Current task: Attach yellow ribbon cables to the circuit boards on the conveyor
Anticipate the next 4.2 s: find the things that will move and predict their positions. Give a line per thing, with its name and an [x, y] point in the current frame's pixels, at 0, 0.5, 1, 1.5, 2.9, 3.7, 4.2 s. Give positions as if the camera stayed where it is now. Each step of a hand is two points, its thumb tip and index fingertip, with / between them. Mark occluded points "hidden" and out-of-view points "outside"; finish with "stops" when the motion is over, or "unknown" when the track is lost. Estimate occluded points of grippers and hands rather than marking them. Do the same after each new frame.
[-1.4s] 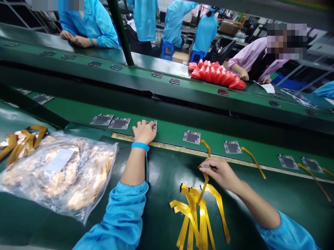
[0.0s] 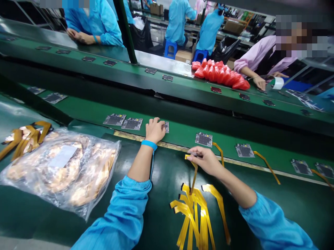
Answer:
yellow ribbon cable: [195, 171] [186, 146] [186, 144] [191, 145] [204, 151] [224, 148] [224, 148]
dark circuit board: [161, 127] [167, 130] [170, 131] [174, 132] [183, 134] [217, 141] [217, 141]
dark circuit board: [132, 124] [132, 124] [132, 124] [132, 124] [132, 124] [160, 131] [163, 131]
left hand: [164, 126]/[165, 125] [168, 134]/[170, 129] [170, 138]/[174, 136] [173, 141]/[178, 137] [192, 152]/[192, 137] [163, 134]/[168, 128] [169, 133]/[169, 130]
right hand: [186, 157]/[186, 155] [178, 133]/[178, 135] [180, 132]/[180, 133] [183, 133]/[183, 135] [192, 136]/[192, 137] [210, 179]/[209, 176] [207, 187]/[210, 191]

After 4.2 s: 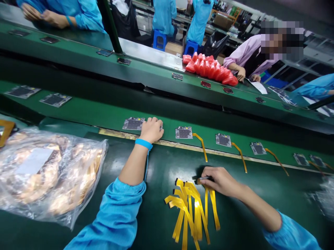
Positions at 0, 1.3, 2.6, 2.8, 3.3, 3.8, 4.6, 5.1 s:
yellow ribbon cable: [207, 196] [180, 146] [190, 145] [192, 146] [196, 146] [203, 152] [213, 148] [213, 148]
dark circuit board: [155, 127] [165, 129] [175, 131] [177, 132] [182, 131] [188, 132] [195, 135] [195, 135]
dark circuit board: [134, 124] [134, 124] [134, 124] [134, 124] [134, 124] [134, 124] [176, 131] [177, 132]
left hand: [161, 129]/[161, 126] [164, 133]/[166, 134] [173, 137]/[175, 136] [175, 139]/[177, 136] [186, 149]/[188, 135] [190, 150]/[191, 135] [174, 138]/[179, 132] [172, 135]/[175, 135]
right hand: [200, 180]/[203, 183] [177, 133]/[176, 135] [185, 133]/[184, 135] [185, 133]/[185, 136] [188, 134]/[187, 136] [190, 134]/[188, 134] [201, 150]/[202, 149] [200, 185]/[198, 181]

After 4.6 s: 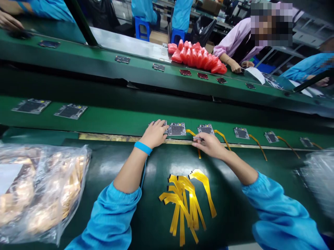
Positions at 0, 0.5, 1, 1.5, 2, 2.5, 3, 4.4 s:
yellow ribbon cable: hidden [206, 186] [205, 188] [197, 185] [184, 148] [188, 144] [191, 144] [207, 152]
dark circuit board: [159, 127] [160, 128] [161, 128] [164, 129] [168, 129] [172, 129] [178, 129] [199, 131]
left hand: [165, 134]/[169, 128] [162, 131]/[166, 130] [168, 130]/[168, 130] [170, 131]/[172, 132] [170, 132]/[174, 132] [174, 135]/[176, 133] [177, 141]/[181, 135] [191, 147]/[192, 137]
right hand: [193, 143]/[194, 142] [195, 177]/[193, 173] [196, 174]/[194, 176] [191, 173]/[189, 175] [181, 136]/[180, 136] [183, 131]/[184, 135] [186, 132]/[187, 136] [196, 133]/[193, 134]

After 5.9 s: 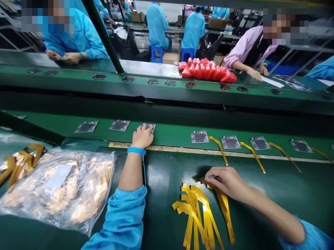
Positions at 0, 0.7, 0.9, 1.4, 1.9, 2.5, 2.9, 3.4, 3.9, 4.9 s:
yellow ribbon cable: [217, 192] [190, 177] [182, 169] [174, 143] [174, 142] [177, 143] [180, 144] [186, 146] [190, 148] [198, 143]
dark circuit board: [148, 128] [150, 130] [152, 130] [156, 130] [157, 131] [160, 130] [163, 131] [167, 131] [173, 131] [191, 132]
dark circuit board: [120, 125] [120, 125] [120, 125] [120, 125] [120, 125] [120, 125] [120, 125] [120, 125] [120, 125] [151, 129]
left hand: [150, 133]/[152, 127] [158, 132]/[156, 133] [157, 131]/[157, 133] [159, 136]/[161, 133] [162, 136]/[165, 133] [168, 141]/[171, 134] [176, 146]/[177, 134] [181, 147]/[179, 135] [183, 148]/[182, 136] [156, 135]/[159, 127]
right hand: [207, 178]/[205, 182] [183, 179]/[187, 178] [178, 170]/[181, 171] [170, 133]/[170, 137] [173, 133]/[173, 136] [177, 134]/[176, 136] [179, 134]/[179, 137] [182, 132]/[180, 134] [184, 134]/[184, 135] [185, 179]/[184, 180]

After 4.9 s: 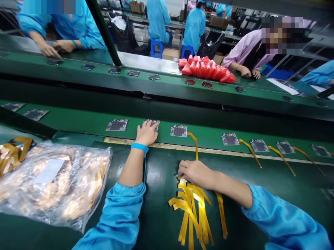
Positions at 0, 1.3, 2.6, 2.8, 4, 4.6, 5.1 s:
yellow ribbon cable: [196, 186] [181, 144] [185, 142] [186, 142] [197, 145] [215, 139] [215, 139]
dark circuit board: [151, 126] [159, 128] [168, 130] [169, 129] [179, 131] [186, 133] [186, 133]
dark circuit board: [117, 125] [117, 125] [117, 125] [117, 125] [117, 125] [157, 128] [159, 129]
left hand: [154, 132]/[157, 124] [161, 129]/[162, 131] [172, 142]/[175, 133] [176, 145]/[178, 133] [182, 143]/[183, 131] [158, 130]/[159, 125] [162, 131]/[161, 129]
right hand: [182, 177]/[181, 178] [173, 133]/[173, 135] [179, 132]/[179, 134] [180, 132]/[180, 135] [190, 132]/[189, 133] [209, 185]/[207, 182] [203, 184]/[203, 188]

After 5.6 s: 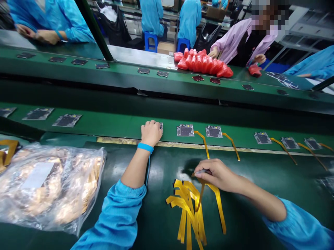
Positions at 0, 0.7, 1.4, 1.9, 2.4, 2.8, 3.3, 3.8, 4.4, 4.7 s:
yellow ribbon cable: [202, 190] [177, 142] [183, 142] [186, 142] [191, 140] [194, 145] [200, 147] [204, 142] stops
dark circuit board: [156, 128] [162, 129] [166, 130] [169, 130] [172, 129] [175, 130] [180, 132] [183, 131] [189, 132] [189, 132]
left hand: [158, 128]/[160, 129] [161, 133]/[165, 133] [166, 137]/[170, 134] [172, 142]/[176, 133] [182, 146]/[182, 133] [186, 146]/[185, 133] [187, 142]/[185, 131] [183, 141]/[182, 132] [181, 138]/[179, 130] [154, 126]/[154, 119]
right hand: [195, 173]/[194, 177] [172, 128]/[172, 130] [176, 130]/[177, 133] [179, 130]/[180, 133] [182, 127]/[184, 132] [184, 130]/[184, 131] [191, 135]/[192, 134] [213, 167]/[209, 168] [209, 181]/[207, 182] [212, 183]/[211, 185]

